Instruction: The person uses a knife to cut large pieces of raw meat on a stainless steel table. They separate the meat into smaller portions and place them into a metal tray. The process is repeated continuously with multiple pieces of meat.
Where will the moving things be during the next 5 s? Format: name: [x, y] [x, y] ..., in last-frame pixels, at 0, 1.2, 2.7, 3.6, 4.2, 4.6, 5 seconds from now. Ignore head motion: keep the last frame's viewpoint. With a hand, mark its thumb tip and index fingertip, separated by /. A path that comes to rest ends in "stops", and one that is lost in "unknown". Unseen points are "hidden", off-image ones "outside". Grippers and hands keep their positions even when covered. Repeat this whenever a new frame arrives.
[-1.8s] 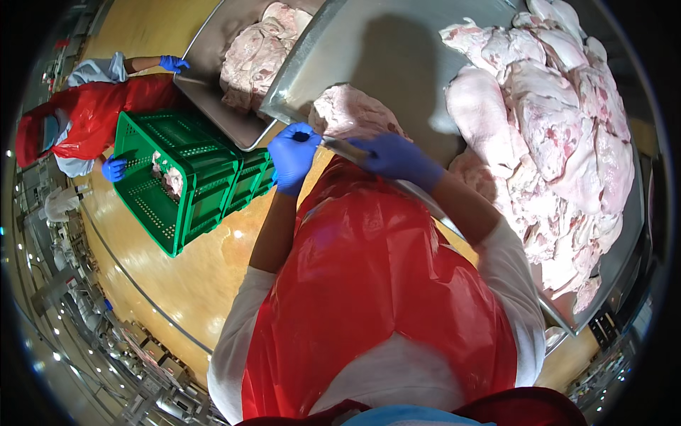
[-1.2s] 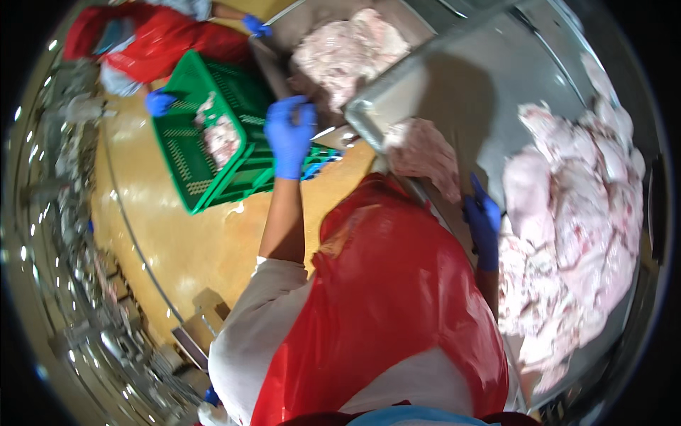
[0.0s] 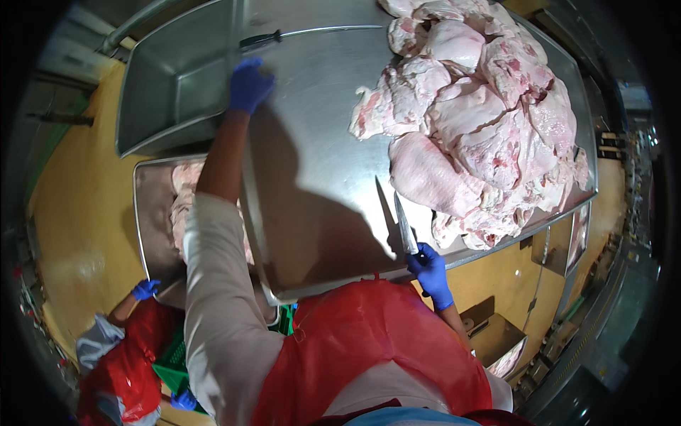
black-handled knife: [408, 234] hidden hidden [316, 247] [389, 232] [416, 226] [447, 245]
black-handled honing steel: [298, 32] [306, 300] [273, 196] [253, 226] [273, 234] [278, 138] [269, 114]
left hand: [266, 69]/[260, 63] [320, 307]/[310, 294] [260, 250]/[262, 239] [243, 268]/[248, 265] [245, 258]/[250, 265] [268, 167]/[260, 170] [436, 125]/[417, 102]
right hand: [409, 257]/[408, 252] [366, 190]/[368, 178] [331, 208]/[334, 202] [346, 261]/[346, 248] [375, 238]/[379, 228] [419, 247]/[420, 242] [445, 262]/[445, 262]

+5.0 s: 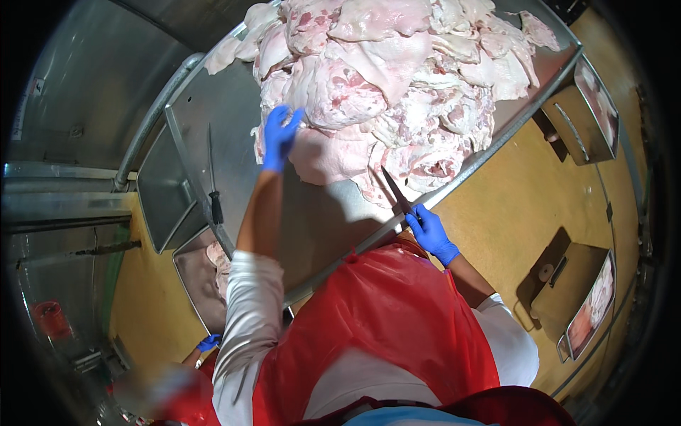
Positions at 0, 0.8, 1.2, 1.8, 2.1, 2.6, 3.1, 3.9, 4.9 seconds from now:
black-handled knife: [401, 200] [381, 195] [340, 226] [318, 236] [308, 237] [293, 250] [340, 210] [339, 225] [316, 231]
flat oblong slab of raw meat: [338, 94] [310, 215] [303, 233] [305, 233] [302, 236] [295, 240] stops
small scrap of fat: hidden hidden hidden hidden [287, 241] [268, 252] [255, 394] hidden hidden
left hand: [302, 113]/[288, 107] [294, 224]/[288, 214] [295, 233]/[290, 229] [288, 242]/[286, 240] [284, 244]/[281, 241] [262, 245]/[256, 240] [259, 383]/[256, 389] [303, 238]/[300, 235] [299, 241]/[296, 237]
right hand: [408, 218]/[412, 218] [389, 213]/[394, 214] [362, 228]/[354, 220] [337, 236]/[320, 230] [317, 235]/[299, 236] [301, 250]/[287, 248] [354, 212]/[341, 203] [362, 225]/[346, 218] [329, 227]/[314, 225]

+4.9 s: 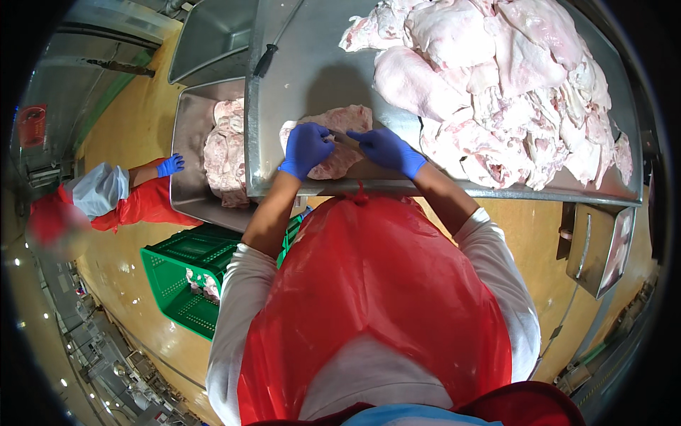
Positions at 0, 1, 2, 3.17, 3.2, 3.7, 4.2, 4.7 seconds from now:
black-handled knife: [350, 142] [344, 145] [381, 146] [465, 190] [466, 187] [489, 156] [483, 157] [465, 152]
flat oblong slab of raw meat: [329, 142] [324, 143] [345, 135] [227, 165] stops
oval slab of raw meat: [415, 85] [415, 85] [415, 85] [415, 85] [415, 85] [408, 84] [412, 80] [354, 132]
small pale meat trimming: [329, 137] [212, 136] hidden hidden hidden hidden hidden hidden
left hand: [330, 140]/[329, 135] [210, 148]/[206, 136] [318, 134]/[305, 134] [422, 102]/[436, 74] [421, 103]/[434, 74] [444, 124]/[430, 75] [422, 92]/[420, 79] [339, 102]/[339, 98]
right hand: [365, 147]/[352, 135] [366, 154]/[350, 140] [398, 160]/[388, 144] [462, 207]/[471, 190] [464, 207]/[473, 190] [482, 174]/[494, 157] [480, 171]/[489, 155] [461, 165]/[472, 145]

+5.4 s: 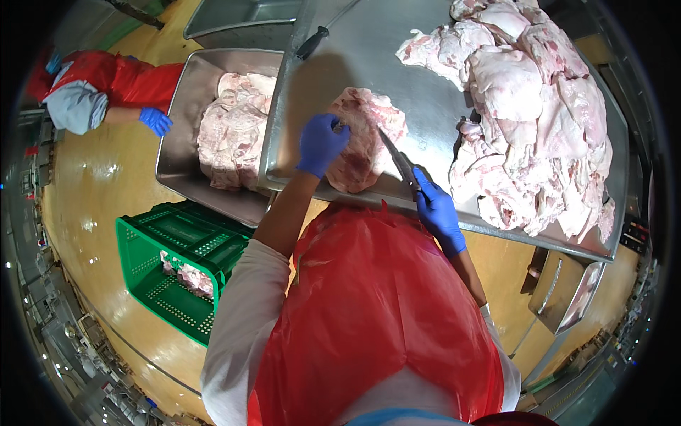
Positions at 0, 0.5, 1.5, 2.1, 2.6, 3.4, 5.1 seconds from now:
black-handled knife: [403, 167] [384, 151] [388, 161] [423, 174] [411, 172] [444, 183] [471, 193]
oval slab of raw meat: [362, 138] [360, 139] [355, 142] [229, 131] stops
thin strip of fat: hidden hidden [337, 126] [199, 174] hidden hidden hidden
left hand: [346, 129]/[338, 124] [346, 122]/[342, 120] [338, 129]/[334, 122] [196, 178]/[189, 169] [311, 127]/[299, 117] [183, 65]/[166, 71] [336, 135]/[343, 123]
right hand: [420, 194]/[417, 167] [402, 173]/[392, 144] [406, 179]/[392, 157] [438, 190]/[426, 170] [425, 198]/[422, 179] [448, 210]/[453, 191] [465, 217]/[478, 200]

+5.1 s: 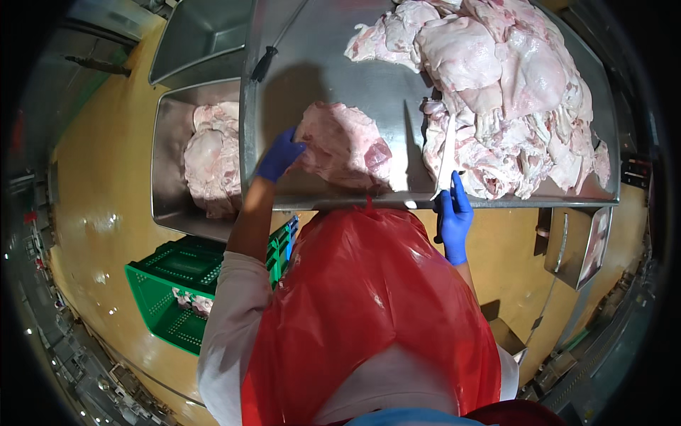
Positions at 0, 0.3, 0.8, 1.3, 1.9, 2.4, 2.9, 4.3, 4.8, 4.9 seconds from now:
black-handled knife: [446, 170] [442, 171] [449, 213] [425, 201] [421, 174] [432, 186] [427, 171] [439, 178] [432, 183] [433, 186]
raw meat slab with dark red patch: [343, 147] [328, 152] [331, 147] [344, 150] [352, 150] [341, 165] [202, 156] [214, 168] stops
squarish red-speckled slab of raw meat: [460, 53] [460, 53] [460, 53] [460, 53] [460, 53] [460, 53] [460, 53] [350, 120] [333, 139] [334, 139]
left hand: [305, 146]/[310, 133] [275, 143]/[266, 130] [310, 112]/[317, 99] [328, 124]/[323, 119] [323, 131]/[314, 121] [339, 151]/[347, 136] [185, 172]/[168, 160] [341, 154]/[345, 145] [332, 160]/[330, 155] [342, 163]/[340, 159]
right hand: [445, 195]/[455, 176] [440, 194]/[450, 174] [442, 229]/[455, 213] [417, 216]/[426, 200] [419, 193]/[429, 176] [428, 204]/[437, 189] [432, 194]/[431, 177] [435, 194]/[436, 182] [430, 200]/[431, 189] [429, 203]/[430, 192]

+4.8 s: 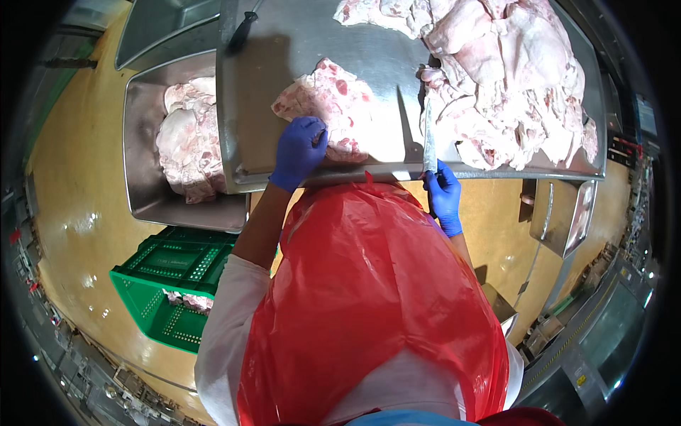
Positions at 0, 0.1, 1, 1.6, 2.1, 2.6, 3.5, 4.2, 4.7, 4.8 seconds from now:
black-handled knife: [430, 154] [431, 158] [402, 142] [385, 127] [349, 125] [366, 146] [389, 124] [456, 152] [461, 157] [461, 156]
squarish red-speckled slab of raw meat: [327, 109] [327, 109] [310, 107] [282, 96] [283, 91] [290, 97] [285, 106] [237, 103] [217, 114] [217, 114]
left hand: [324, 132]/[322, 126] [336, 135]/[334, 131] [301, 134]/[287, 124] [316, 121]/[310, 117] [306, 116]/[299, 118] [298, 119]/[292, 118] [175, 244]/[158, 256] [201, 118]/[189, 108] [442, 39]/[431, 18] [450, 34]/[438, 17]
right hand: [428, 172]/[429, 161] [427, 175]/[427, 164] [418, 161]/[415, 146] [402, 139]/[395, 121] [373, 138]/[356, 121] [380, 141]/[361, 125] [403, 141]/[397, 125] [449, 163]/[447, 163] [454, 168]/[453, 166] [455, 167]/[453, 166]

